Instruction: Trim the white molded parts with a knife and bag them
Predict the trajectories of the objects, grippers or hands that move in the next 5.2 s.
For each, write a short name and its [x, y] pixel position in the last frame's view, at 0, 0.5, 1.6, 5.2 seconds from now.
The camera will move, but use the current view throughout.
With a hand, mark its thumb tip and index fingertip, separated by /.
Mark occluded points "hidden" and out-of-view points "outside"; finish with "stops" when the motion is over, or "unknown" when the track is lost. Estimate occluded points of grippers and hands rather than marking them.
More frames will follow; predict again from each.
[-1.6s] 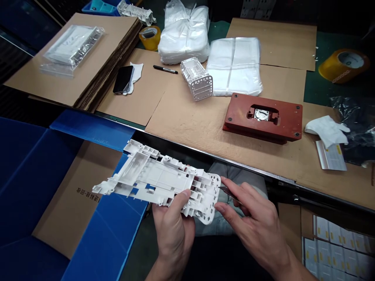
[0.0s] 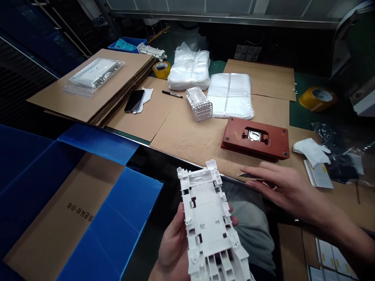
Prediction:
white molded plastic part: [208, 222] [215, 245] [216, 242] [237, 230]
utility knife: [261, 180] [253, 175] [258, 180] [330, 272]
left hand: [183, 199]/[226, 206] [183, 213]/[238, 246] [190, 216]/[242, 247] [221, 206]/[245, 210]
right hand: [252, 183]/[241, 172] [232, 209]/[226, 191] [238, 211]/[238, 196] [307, 251]/[308, 248]

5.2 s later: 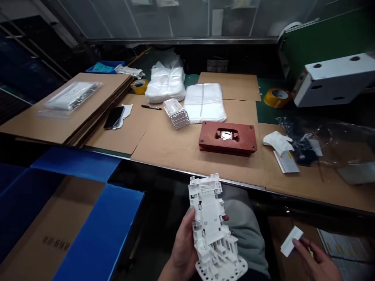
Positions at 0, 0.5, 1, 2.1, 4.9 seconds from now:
white molded plastic part: [212, 226] [209, 234] [211, 241] [210, 267] [209, 161]
utility knife: [311, 253] [272, 241] [228, 227] [229, 279] [277, 225]
metal plate with yellow strips: [291, 241] [215, 221] [211, 227] [209, 260] hidden
left hand: [196, 205]/[220, 205] [199, 219]/[203, 202] [193, 212]/[219, 213] outside/[200, 230] [201, 152]/[213, 142]
right hand: [289, 237]/[291, 235] [212, 222]/[215, 208] [215, 223]/[209, 218] [214, 273]/[211, 241] [261, 205]/[259, 202]

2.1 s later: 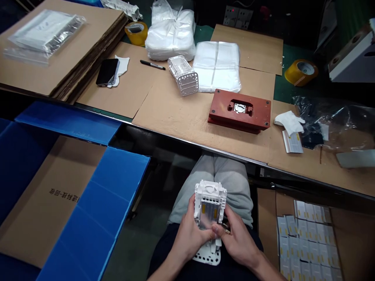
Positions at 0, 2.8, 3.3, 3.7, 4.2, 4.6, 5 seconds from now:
white molded plastic part: [209, 219] [222, 129] [218, 142] [205, 172] [198, 174] [200, 181] [203, 183]
utility knife: [226, 227] [272, 193] [262, 182] [273, 188] [248, 207] [238, 196] [234, 194]
metal plate with yellow strips: [209, 214] hidden hidden [199, 167] hidden hidden hidden
strip of black gaskets: hidden [274, 158] [258, 151] [264, 144] [250, 147] stops
black square gasket: hidden hidden hidden [256, 168] [220, 194] [206, 187] [205, 184]
left hand: [220, 230]/[201, 192] [215, 118]/[229, 109] [213, 128]/[227, 124] [203, 163]/[203, 159] [204, 178]/[198, 172] [203, 184]/[201, 177] [205, 184]/[203, 181]
right hand: [213, 222]/[211, 200] [262, 175]/[258, 174] [253, 175]/[256, 164] [263, 181]/[260, 176] [229, 198]/[228, 196] [217, 187]/[225, 168] [215, 185]/[223, 168]

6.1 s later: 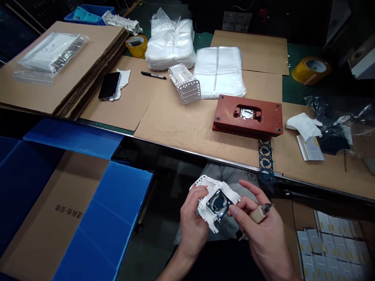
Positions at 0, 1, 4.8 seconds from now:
white molded plastic part: [215, 202] [209, 192] hidden
utility knife: [255, 216] [271, 207] [225, 67]
black square gasket: [219, 204] [198, 189] hidden
left hand: [216, 202]/[215, 200] [216, 200]/[207, 187] unknown
right hand: [230, 206]/[238, 183] [248, 194]/[248, 184] [205, 59]/[207, 63]

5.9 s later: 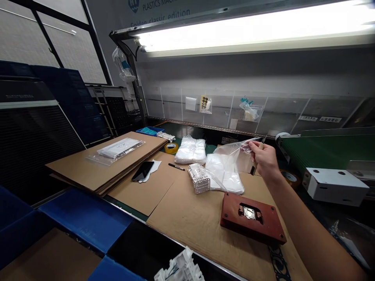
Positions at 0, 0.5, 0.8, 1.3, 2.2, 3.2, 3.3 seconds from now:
utility knife: [258, 156] outside outside outside outside outside outside
clear plastic bag: [230, 160] [258, 280] outside outside outside outside outside
right hand: [247, 140]/[246, 143] outside outside outside outside outside outside

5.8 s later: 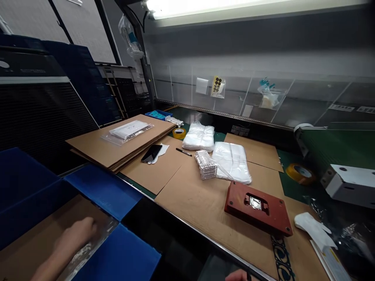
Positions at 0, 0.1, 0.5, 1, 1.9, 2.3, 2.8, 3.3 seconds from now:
white molded plastic part: [206, 165] [206, 165] [209, 195] [216, 270] outside outside outside outside

